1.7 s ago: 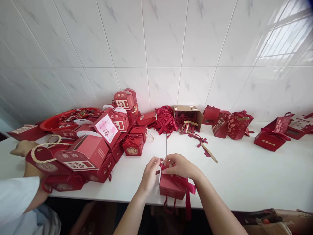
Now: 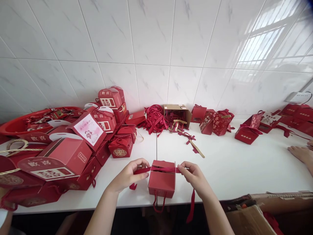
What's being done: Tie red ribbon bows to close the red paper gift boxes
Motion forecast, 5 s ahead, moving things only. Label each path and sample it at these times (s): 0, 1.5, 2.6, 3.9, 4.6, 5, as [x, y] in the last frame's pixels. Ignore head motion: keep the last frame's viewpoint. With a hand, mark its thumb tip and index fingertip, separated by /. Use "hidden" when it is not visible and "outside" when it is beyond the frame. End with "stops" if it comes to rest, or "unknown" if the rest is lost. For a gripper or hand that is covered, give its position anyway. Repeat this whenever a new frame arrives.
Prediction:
left hand: [149, 173]/[150, 169] [154, 173]/[158, 172] [159, 169]/[156, 168] [151, 166]/[149, 170] [141, 166]/[147, 165] [138, 169]/[140, 163]
right hand: [178, 165]/[183, 175] [175, 162]/[179, 173] [173, 166]/[183, 175] [178, 165]/[181, 171] [185, 173]/[179, 175] [192, 170]/[193, 173]

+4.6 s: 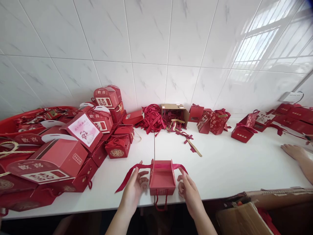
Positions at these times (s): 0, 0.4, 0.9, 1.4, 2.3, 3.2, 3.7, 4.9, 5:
red satin ribbon: [162, 166] [163, 167] [164, 167] [164, 168] [165, 167] [163, 146] [161, 148] [162, 165] [161, 165]
left hand: [139, 167]/[144, 166] [135, 169]/[138, 163] [126, 145]/[129, 143] [141, 128]/[140, 122] [143, 132]/[146, 129] [163, 141]/[146, 115] [157, 139]/[158, 126] [126, 164]/[124, 156] [125, 166]/[124, 159]
right hand: [183, 173]/[177, 174] [189, 170]/[190, 172] [199, 151]/[197, 150] [189, 143]/[187, 142] [198, 138]/[195, 136] [173, 138]/[169, 138] [172, 146]/[165, 145] [202, 169]/[199, 172] [203, 168]/[200, 171]

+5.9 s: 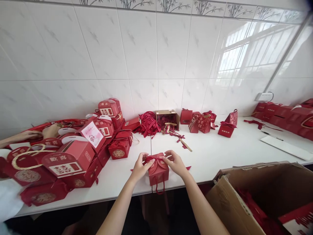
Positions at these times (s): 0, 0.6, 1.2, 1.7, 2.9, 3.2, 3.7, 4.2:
red paper gift box with gold characters: [158, 169] [159, 166] [159, 166] [159, 165] [166, 166] stops
red satin ribbon: [157, 159] [159, 158] [159, 159] [160, 159] [165, 159] [165, 158] [169, 158] [166, 160]
left hand: [153, 159]/[149, 156] [156, 159]/[156, 157] [155, 160]/[151, 162] [153, 157]/[148, 164] [161, 161]/[164, 161] [161, 164]/[166, 157] [164, 159]/[172, 162] [157, 159]/[159, 159]
right hand: [163, 157]/[164, 155] [164, 160]/[161, 155] [167, 157]/[167, 157] [168, 155]/[174, 164] [170, 156]/[171, 162] [163, 160]/[163, 163] [171, 163]/[172, 162] [175, 160]/[176, 162]

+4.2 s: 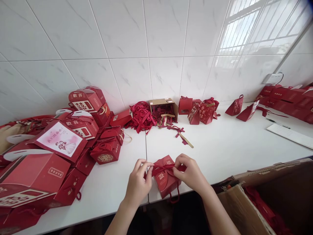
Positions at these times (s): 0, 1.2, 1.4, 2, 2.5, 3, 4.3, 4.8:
red paper gift box with gold characters: [166, 177] [153, 189] [150, 194] [142, 206] [151, 177] [200, 132] stops
red satin ribbon: [164, 169] [159, 174] [158, 176] [150, 178] [165, 159] [210, 122] stops
red paper gift box with round gold emblem: [106, 151] [106, 151] [106, 151] [106, 151] [106, 151] [106, 151] [145, 178] [147, 173]
red satin ribbon: hidden hidden hidden hidden hidden hidden [150, 133] [182, 114]
left hand: [152, 169]/[155, 168] [144, 169]/[141, 174] [145, 165]/[145, 168] [147, 178]/[147, 180] [116, 170]/[112, 172] [111, 151]/[92, 148] [112, 177]/[110, 179] [145, 181]/[143, 181]
right hand: [175, 169]/[178, 173] [174, 173]/[177, 178] [174, 176]/[179, 176] [160, 199]/[159, 157] [171, 186]/[175, 148] [174, 154]/[185, 142] [149, 138]/[150, 135] [197, 103]/[197, 104]

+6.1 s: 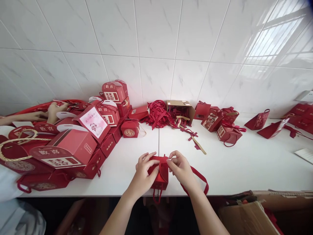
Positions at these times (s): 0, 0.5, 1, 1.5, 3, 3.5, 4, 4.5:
red paper gift box with round gold emblem: [159, 173] [157, 174] [156, 172] [158, 178] [159, 174] [171, 173] stops
red satin ribbon: [200, 177] [188, 178] [187, 170] [182, 168] [168, 169] [155, 167] [171, 168] [169, 166]
left hand: [159, 166]/[162, 164] [153, 158]/[155, 163] [144, 164]/[144, 162] [144, 168]/[143, 165] [150, 166]/[143, 175] [144, 165]/[142, 169] unknown
right hand: [167, 160]/[170, 161] [161, 164]/[157, 157] [221, 171]/[213, 172] [154, 160]/[154, 168] [179, 164]/[187, 174] [188, 161]/[191, 169] [184, 176]/[180, 184] [192, 166]/[189, 168]

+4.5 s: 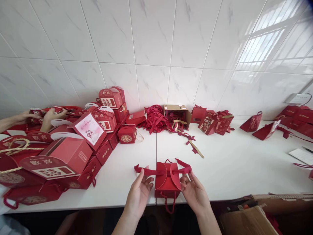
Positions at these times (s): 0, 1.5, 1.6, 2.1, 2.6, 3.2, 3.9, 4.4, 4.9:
red satin ribbon: [167, 172] [171, 164] [171, 164] [165, 138] [166, 147] [168, 145] [166, 170] [169, 168] [170, 173]
left hand: [144, 170]/[146, 166] [158, 135]/[160, 133] [157, 134]/[160, 132] [166, 132]/[159, 115] [166, 140]/[168, 126] [159, 144]/[166, 135] [145, 173]/[145, 170] [161, 169]/[154, 169] [161, 183]/[162, 187]
right hand: [191, 171]/[187, 173] [191, 142]/[190, 141] [192, 142]/[191, 141] [168, 134]/[164, 136] [174, 143]/[165, 142] [185, 148]/[177, 143] [193, 162]/[189, 161] [177, 168]/[179, 160] [184, 163]/[185, 169]

